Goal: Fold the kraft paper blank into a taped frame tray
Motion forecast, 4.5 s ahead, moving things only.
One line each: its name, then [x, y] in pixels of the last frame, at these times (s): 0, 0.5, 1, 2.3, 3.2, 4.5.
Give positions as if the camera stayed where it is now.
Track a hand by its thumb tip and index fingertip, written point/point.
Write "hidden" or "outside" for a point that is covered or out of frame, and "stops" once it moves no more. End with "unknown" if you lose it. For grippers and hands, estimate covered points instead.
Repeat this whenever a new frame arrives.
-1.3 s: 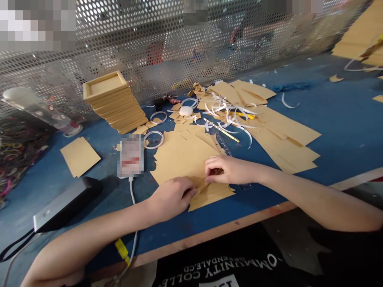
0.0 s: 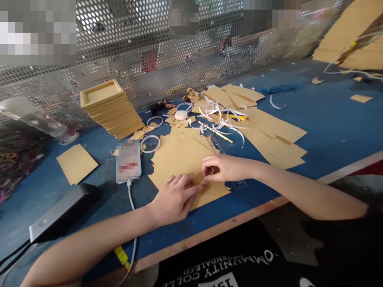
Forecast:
clear plastic ruler: [226, 156] [226, 156] [226, 156] [226, 156] [238, 160] [243, 204]
left hand: [194, 196]/[206, 187] [193, 197]/[207, 189] [194, 198]/[210, 189] [194, 199]/[210, 190] [192, 206]/[207, 185] [193, 205]/[197, 163]
right hand: [205, 181]/[210, 180] [207, 175]/[211, 178] [210, 172]/[215, 174] [210, 169]/[207, 163] [219, 150]/[223, 146] [216, 182]/[210, 166]

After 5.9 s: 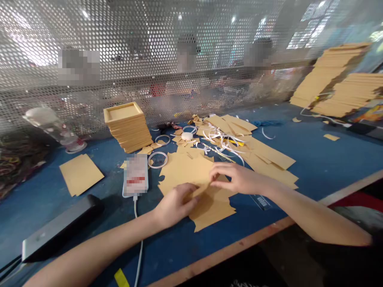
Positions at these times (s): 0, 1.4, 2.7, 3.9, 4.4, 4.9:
kraft paper blank: [195, 183] [197, 178] [194, 178] stops
left hand: [199, 198]/[199, 197] [197, 203]/[193, 207] [199, 197]/[205, 192] stops
right hand: [212, 185]/[210, 185] [217, 198]/[215, 198] [214, 189]/[222, 187] [214, 182]/[218, 181] [222, 158]/[231, 162] [228, 165]/[232, 160]

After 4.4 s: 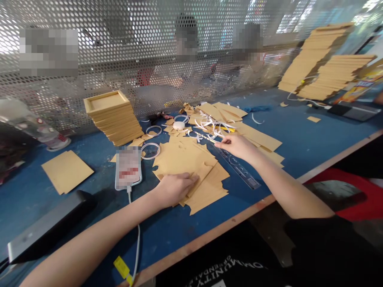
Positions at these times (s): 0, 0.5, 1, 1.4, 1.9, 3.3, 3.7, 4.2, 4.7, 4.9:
clear plastic ruler: [238, 167] [240, 169] [243, 197] [240, 204] [240, 212] [235, 214] [246, 204] [251, 191] [242, 179] [242, 179]
left hand: [188, 185]/[197, 178] [188, 186]/[197, 180] [191, 185]/[198, 181] [192, 185]/[198, 181] [192, 185]/[198, 181] [190, 186]/[198, 180] [188, 186]/[198, 178] [187, 187]/[198, 179] [182, 181]/[196, 168] [189, 187]/[201, 177]
right hand: [214, 145]/[222, 148] [219, 152]/[223, 147] [211, 179]/[206, 169] [207, 188]/[204, 182] [206, 192]/[201, 185] [202, 196]/[199, 190] [216, 179]/[214, 175] [222, 167]/[222, 162] [211, 158]/[203, 150] [204, 176]/[196, 175]

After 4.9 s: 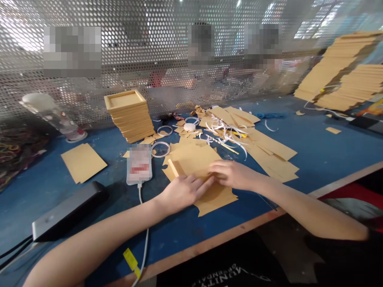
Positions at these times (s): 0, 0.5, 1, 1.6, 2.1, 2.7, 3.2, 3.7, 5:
clear plastic ruler: [254, 188] [254, 188] [254, 188] [254, 188] [254, 188] [254, 188] [254, 188] [254, 188] [261, 202]
left hand: [198, 187]/[211, 179] [209, 201]/[200, 201] [200, 184]/[196, 192] [200, 187]/[203, 176] [198, 189]/[209, 184] [197, 194]/[210, 185] [197, 193]/[210, 186] [198, 193]/[209, 185] [199, 192]/[213, 187]
right hand: [214, 179]/[205, 177] [223, 188]/[212, 190] [214, 180]/[214, 184] [211, 179]/[213, 179] [211, 181]/[213, 180] [210, 181]/[213, 178] [213, 175]/[220, 174] [214, 175]/[221, 175] [236, 168]/[234, 160]

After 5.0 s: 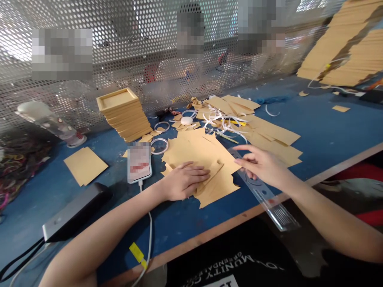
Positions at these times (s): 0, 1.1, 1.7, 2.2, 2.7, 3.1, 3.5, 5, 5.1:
clear plastic ruler: [262, 190] [245, 226] [248, 227] [251, 216] [259, 205] [263, 198] [255, 167] [255, 173] [255, 173]
left hand: [198, 185]/[213, 179] [198, 187]/[212, 179] [199, 187]/[213, 178] [200, 192]/[213, 178] [201, 191]/[213, 177] [200, 191]/[212, 177] [198, 191]/[207, 170] [196, 174]/[192, 182] [195, 173]/[189, 182]
right hand: [234, 158]/[232, 150] [211, 197]/[205, 187] [211, 204]/[203, 193] [217, 189]/[210, 181] [228, 177]/[222, 169] [235, 168]/[233, 161] [234, 149]/[231, 142] [204, 170]/[206, 172] [203, 169]/[204, 170]

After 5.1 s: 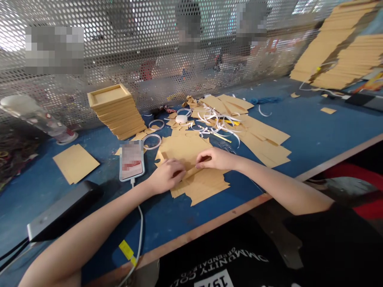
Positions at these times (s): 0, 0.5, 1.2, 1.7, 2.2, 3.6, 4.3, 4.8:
clear plastic ruler: [243, 171] [243, 171] [243, 171] [243, 171] [243, 171] [243, 171] [244, 170] [234, 157]
left hand: [187, 171]/[182, 180] [187, 174]/[181, 179] [187, 175]/[183, 178] [186, 175]/[182, 178] [186, 175]/[182, 178] [190, 179]/[200, 172] stops
right hand: [195, 168]/[197, 168] [196, 169]/[201, 169] [198, 168]/[201, 168] [203, 166]/[209, 166] [204, 161]/[208, 162] [217, 149]/[226, 146] [219, 156]/[231, 154] [223, 140]/[219, 131]

